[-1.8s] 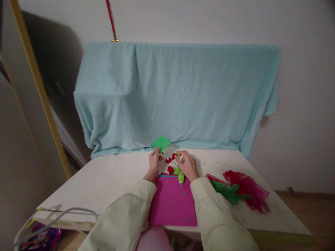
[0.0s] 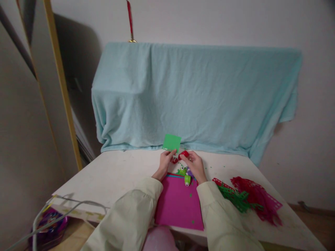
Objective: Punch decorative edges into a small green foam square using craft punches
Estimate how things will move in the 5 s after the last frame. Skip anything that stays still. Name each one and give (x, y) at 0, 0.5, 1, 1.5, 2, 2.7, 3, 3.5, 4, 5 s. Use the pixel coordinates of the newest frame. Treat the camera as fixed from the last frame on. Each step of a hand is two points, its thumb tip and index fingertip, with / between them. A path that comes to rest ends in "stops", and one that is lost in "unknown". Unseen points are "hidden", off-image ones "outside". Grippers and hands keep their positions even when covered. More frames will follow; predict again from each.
green foam square: (172, 143) (173, 146) (177, 148) (177, 148) (178, 147) (177, 148) (177, 148) (178, 148) (180, 149) (181, 149)
red craft punch: (184, 155) (190, 155) (188, 156) (187, 156) (186, 159) (185, 160) (185, 160) (185, 161) stops
left hand: (176, 150)/(175, 155) (181, 152)/(179, 160) (182, 154)/(182, 162) (182, 154)/(181, 161) (182, 154)/(181, 163) stops
right hand: (183, 156)/(184, 155) (192, 151)/(187, 155) (191, 152)/(187, 158) (190, 152)/(186, 158) (186, 154)/(184, 158) (186, 154)/(184, 158) (186, 154)/(183, 157) (185, 154)/(182, 158) (184, 155)/(183, 159) (184, 155)/(185, 162)

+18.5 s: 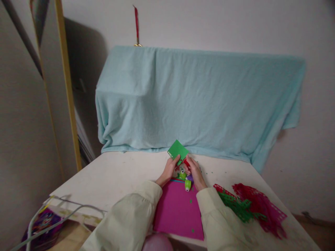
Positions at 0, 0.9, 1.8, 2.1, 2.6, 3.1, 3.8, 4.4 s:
left hand: (180, 155)/(181, 161) (183, 158)/(184, 164) (181, 157)/(183, 167) (181, 157)/(183, 166) (180, 157)/(182, 169) (182, 158)/(183, 172) (182, 157)/(180, 168) (179, 155)/(180, 166)

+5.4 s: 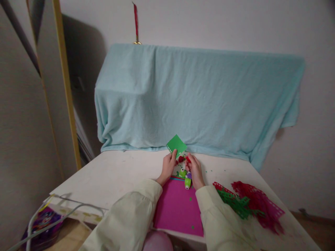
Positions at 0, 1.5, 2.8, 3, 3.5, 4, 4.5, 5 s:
green foam square: (176, 146) (183, 156) (177, 148) (177, 148) (172, 146) (172, 146) (172, 146) (166, 145)
red craft punch: (188, 160) (190, 164) (186, 163) (186, 162) (183, 162) (182, 164) stops
left hand: (176, 152)/(177, 162) (187, 161)/(187, 162) (181, 155)/(180, 163) (181, 155)/(180, 163) (177, 153)/(177, 160) (177, 153)/(177, 160) (176, 153)/(177, 160) (170, 151)/(172, 156)
right hand: (189, 156)/(187, 160) (189, 157)/(189, 160) (187, 159)/(186, 160) (183, 160)/(183, 159) (181, 164)/(180, 160) (181, 166)/(180, 164) (182, 164)/(181, 164) (194, 156)/(191, 158)

